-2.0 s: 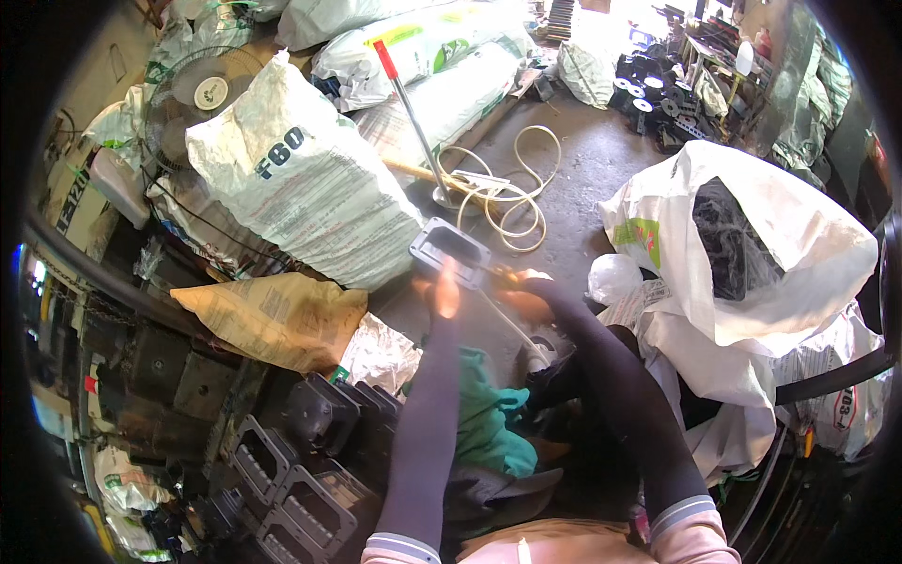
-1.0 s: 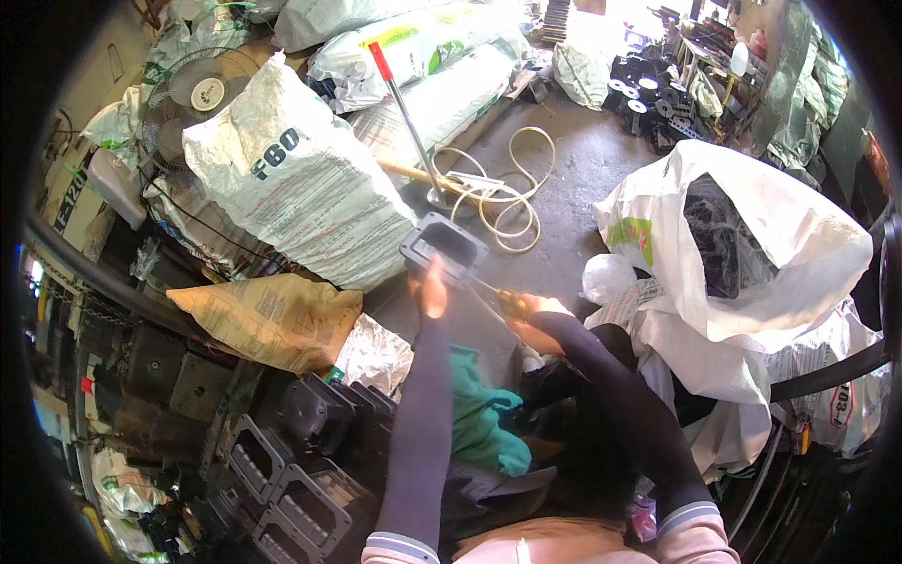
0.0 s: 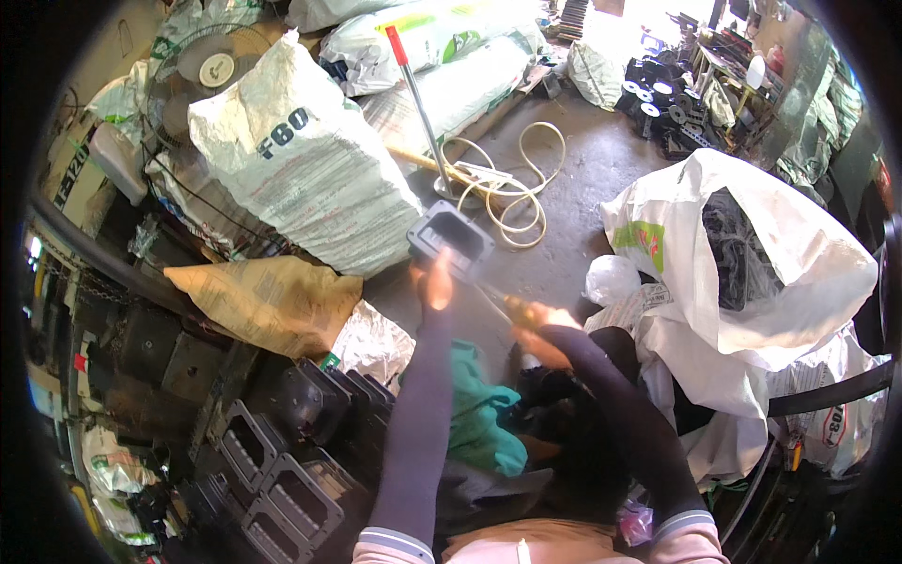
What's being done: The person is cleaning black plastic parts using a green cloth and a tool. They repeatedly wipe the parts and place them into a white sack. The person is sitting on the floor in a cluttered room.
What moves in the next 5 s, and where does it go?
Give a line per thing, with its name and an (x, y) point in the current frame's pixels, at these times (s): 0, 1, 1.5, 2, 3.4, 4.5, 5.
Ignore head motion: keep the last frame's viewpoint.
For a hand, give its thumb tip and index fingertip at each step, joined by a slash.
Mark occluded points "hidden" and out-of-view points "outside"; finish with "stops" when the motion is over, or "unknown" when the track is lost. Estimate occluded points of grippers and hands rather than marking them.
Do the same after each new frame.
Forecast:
black plastic housing: (451, 238) (457, 250) (470, 245) (479, 266) (481, 267) (455, 244) (456, 258)
green cloth: (479, 412) (479, 412) (479, 412) (479, 412) (479, 412) (479, 412) (489, 393)
yellow air blow gun: (516, 309) (538, 301) (556, 300) (584, 300) (555, 276) (529, 410) (544, 431)
left hand: (444, 249)/(422, 249) (437, 252)/(451, 254) (470, 266)/(460, 239) (469, 269)/(476, 251) (498, 295)/(508, 284) (433, 254)/(438, 252) (432, 266)/(437, 260)
right hand: (514, 330)/(524, 312) (526, 317)/(538, 304) (551, 318)/(564, 306) (566, 315)/(571, 303) (545, 282)/(546, 293) (519, 429)/(525, 397) (547, 340)/(556, 332)

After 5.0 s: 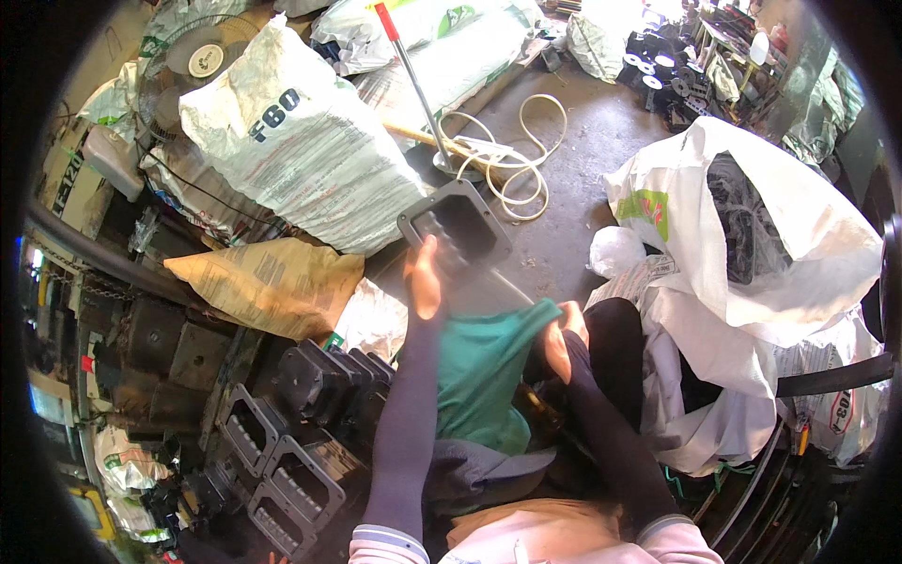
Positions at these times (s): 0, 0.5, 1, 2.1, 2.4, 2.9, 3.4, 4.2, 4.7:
black plastic housing: (454, 230) (477, 251) (510, 286) (409, 335) (426, 336) (439, 343) (412, 329) (463, 323) (495, 355)
green cloth: (486, 367) (518, 332) (502, 371) (473, 316) (476, 336) (464, 372) (444, 356) (519, 378) (552, 334)
left hand: (429, 238)/(435, 233) (469, 251)/(443, 230) (487, 293)/(469, 260) (393, 348)/(421, 338) (414, 345)/(438, 343) (408, 344)/(433, 326) (406, 344)/(428, 330) (430, 348)/(444, 336) (503, 388)/(496, 314)
right hand: (549, 313)/(558, 304) (525, 279)/(588, 236) (559, 280)/(549, 278) (434, 371)/(432, 309) (458, 388)/(461, 322) (509, 406)/(493, 367) (510, 325)/(468, 312) (527, 329)/(520, 318) (526, 311)/(521, 305)

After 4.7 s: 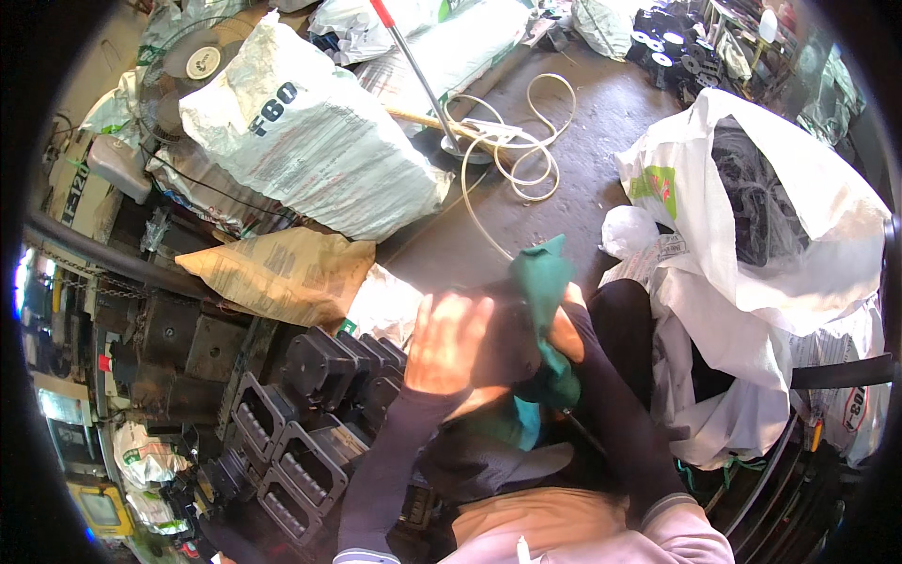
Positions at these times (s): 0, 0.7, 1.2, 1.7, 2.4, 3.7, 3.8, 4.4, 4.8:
black plastic housing: (496, 338) (467, 319) (493, 352) (502, 370) (457, 325) (439, 346) (444, 343) (448, 361) (453, 351)
green cloth: (544, 317) (519, 359) (528, 332) (502, 315) (525, 325) (489, 318) (495, 320) (512, 333) (517, 360)
left hand: (504, 372)/(492, 297) (506, 364)/(428, 306) (489, 399)/(493, 323) (495, 414)/(507, 347) (492, 341)/(404, 310) (399, 336)/(431, 309) (394, 337)/(430, 307) (375, 326)/(421, 316) (389, 364)/(441, 338)
right hand: (529, 293)/(524, 287) (501, 342)/(509, 334) (510, 321)/(505, 307) (521, 333)/(512, 327) (489, 364)/(490, 357) (447, 317)/(459, 277) (457, 308)/(470, 270) (509, 341)/(514, 290) (481, 334)/(494, 294)

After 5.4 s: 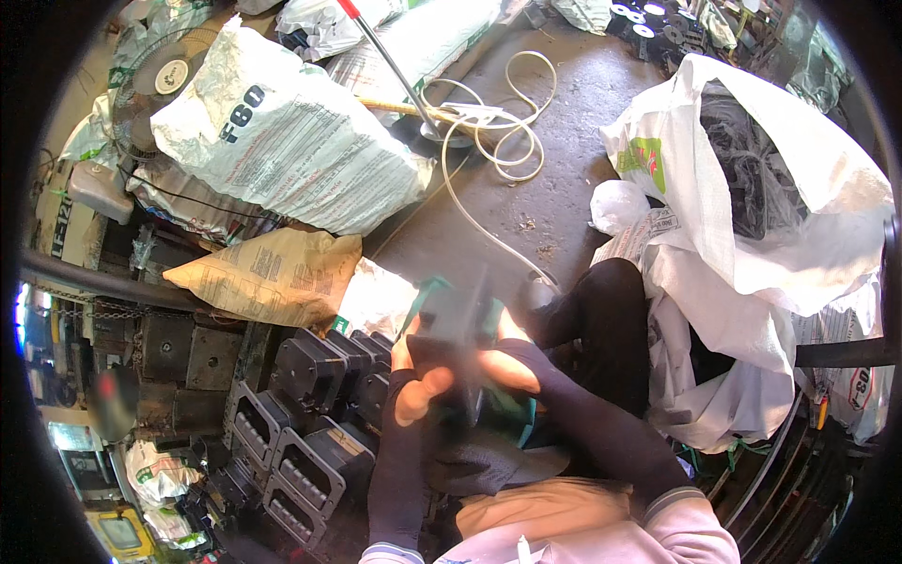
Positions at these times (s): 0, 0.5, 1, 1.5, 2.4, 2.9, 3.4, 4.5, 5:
black plastic housing: (455, 338) (434, 325) (406, 387) (393, 545) outside hidden hidden hidden hidden
green cloth: (500, 388) (481, 353) stops
white cigarette: hidden hidden hidden hidden hidden hidden (558, 538) (547, 335) (566, 384)
left hand: (440, 382)/(445, 319) (364, 340)/(400, 320) (404, 424)/(349, 378) (429, 553)/(404, 542) outside (421, 542)/(428, 542) (435, 534)/(441, 521) (546, 340)/(544, 304) (582, 388)/(571, 372)
right hand: (463, 349)/(474, 306) (529, 324)/(533, 294) (485, 344)/(479, 327) (512, 233)/(514, 222) (542, 241)/(545, 231) (524, 265)/(529, 249) (512, 264)/(517, 240) (502, 278)/(506, 259) (503, 278)/(510, 265)

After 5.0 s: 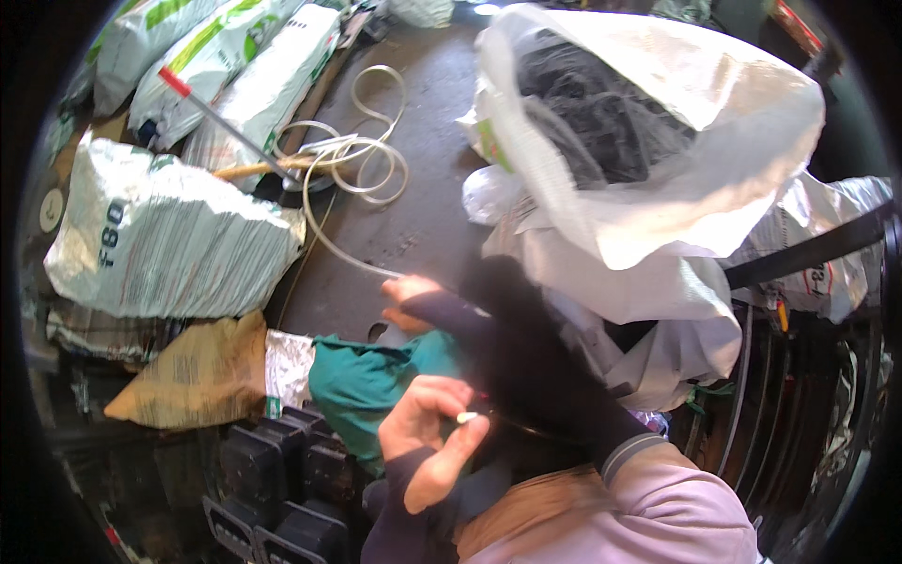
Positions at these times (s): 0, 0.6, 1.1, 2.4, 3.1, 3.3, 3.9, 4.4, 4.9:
black plastic housing: hidden hidden hidden (684, 133) (309, 223) (321, 234) (316, 235) (264, 277) (274, 290)
clear plastic bag: hidden hidden hidden (617, 74) (308, 191) (321, 215) (433, 171) (475, 205) (508, 218)
white cigarette: (467, 417) (421, 263) hidden hidden hidden hidden hidden hidden hidden
left hand: (481, 420)/(459, 410) (418, 278)/(421, 267) outside (434, 295)/(451, 239) (300, 274)/(310, 238) (331, 275)/(326, 240) (333, 253)/(299, 251) (261, 289)/(260, 291) (255, 314)/(270, 310)
right hand: (389, 314)/(393, 298) (387, 326)/(387, 312) (561, 404)/(548, 384) (790, 95)/(765, 80) (330, 178)/(350, 177) (343, 192)/(356, 196) (456, 131)/(467, 131) (472, 166)/(474, 163) (503, 203)/(514, 199)

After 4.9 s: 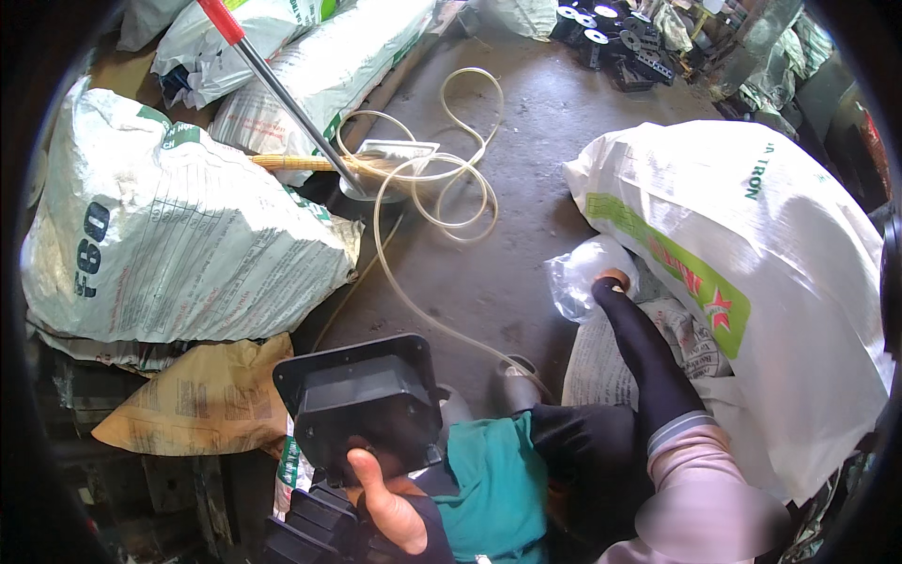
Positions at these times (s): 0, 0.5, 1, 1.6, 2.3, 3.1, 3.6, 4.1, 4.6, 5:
black plastic housing: (361, 406) (354, 426) (375, 409) (426, 392) (409, 397) (384, 402) (360, 382) (376, 395) (391, 400) (388, 394)
green cloth: (493, 482) (493, 482) (493, 482) (493, 482) (493, 482) (524, 506) (556, 525) outside outside outside
yellow air blow gun: (562, 513) (562, 513) (562, 513) (562, 513) (587, 501) (628, 479) (696, 489) (721, 459) (531, 516) (583, 435)
clear plastic bag: (582, 279) (599, 272) (598, 271) (652, 351) stops
left hand: (343, 458)/(346, 422) (336, 467)/(336, 453) (353, 456)/(360, 428) (387, 420)/(413, 371) (356, 424)/(349, 380) (340, 420)/(348, 384) (308, 409)/(333, 359) (314, 421)/(341, 368) (365, 472)/(371, 435) (370, 430)/(367, 379)
right hand: (593, 273)/(603, 269) (588, 274)/(601, 269) (592, 265)/(606, 256) (491, 376)/(469, 337) (531, 506)/(533, 489) (622, 502)/(635, 477) (706, 518)/(711, 490) (711, 523)/(711, 486) (552, 551)/(566, 522) (579, 487)/(595, 457)

